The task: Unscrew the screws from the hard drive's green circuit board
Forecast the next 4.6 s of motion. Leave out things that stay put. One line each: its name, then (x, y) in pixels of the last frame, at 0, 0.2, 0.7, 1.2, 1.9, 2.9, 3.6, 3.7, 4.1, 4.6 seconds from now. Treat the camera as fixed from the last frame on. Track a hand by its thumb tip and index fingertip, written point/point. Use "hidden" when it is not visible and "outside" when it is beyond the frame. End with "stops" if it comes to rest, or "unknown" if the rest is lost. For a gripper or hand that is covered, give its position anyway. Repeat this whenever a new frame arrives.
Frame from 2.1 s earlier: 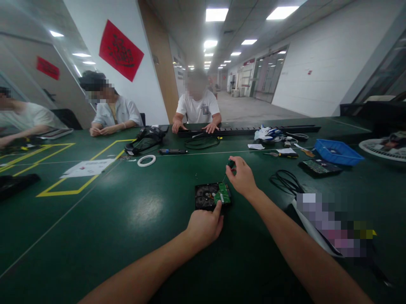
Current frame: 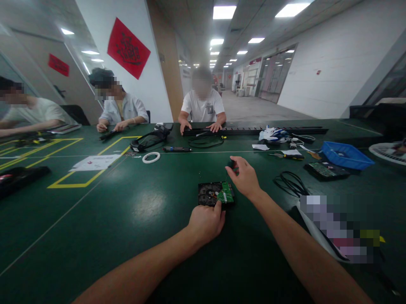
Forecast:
screwdriver with dark green handle: (232, 165) (231, 165) (233, 167) (234, 167) (239, 163) (230, 172) stops
left hand: (222, 212)/(220, 201) (223, 212)/(220, 204) (222, 211)/(220, 209) (224, 212)/(222, 206) (200, 175)/(201, 174) (214, 172)/(214, 175) (220, 174)/(220, 176) stops
right hand: (229, 168)/(230, 158) (229, 168)/(231, 158) (229, 167)/(233, 159) (228, 166)/(233, 168) (234, 162)/(238, 165) (223, 173)/(222, 171) (222, 174)/(221, 175) (222, 174)/(221, 175) (221, 175)/(221, 176) (225, 175)/(224, 176)

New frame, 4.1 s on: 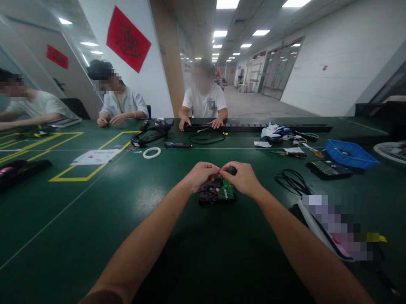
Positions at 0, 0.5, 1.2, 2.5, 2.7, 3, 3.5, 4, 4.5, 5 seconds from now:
black hard drive with green circuit board: (217, 192) (217, 192) (217, 192) (218, 191) (218, 190) (218, 187) stops
screwdriver with dark green handle: (232, 171) (232, 171) (233, 171) (233, 183) (236, 176) (240, 165) (237, 163) (236, 161) stops
left hand: (222, 169)/(221, 173) (223, 169)/(223, 173) (227, 173)/(227, 176) (216, 205)/(226, 187) (214, 204)/(226, 186) (218, 200)/(224, 181) (216, 203)/(220, 177) unknown
right hand: (222, 172)/(222, 172) (226, 172)/(225, 173) (228, 171)/(228, 173) (233, 189)/(231, 189) (233, 180)/(231, 179) (236, 167)/(234, 157) (236, 168)/(236, 151) (232, 165)/(237, 150) stops

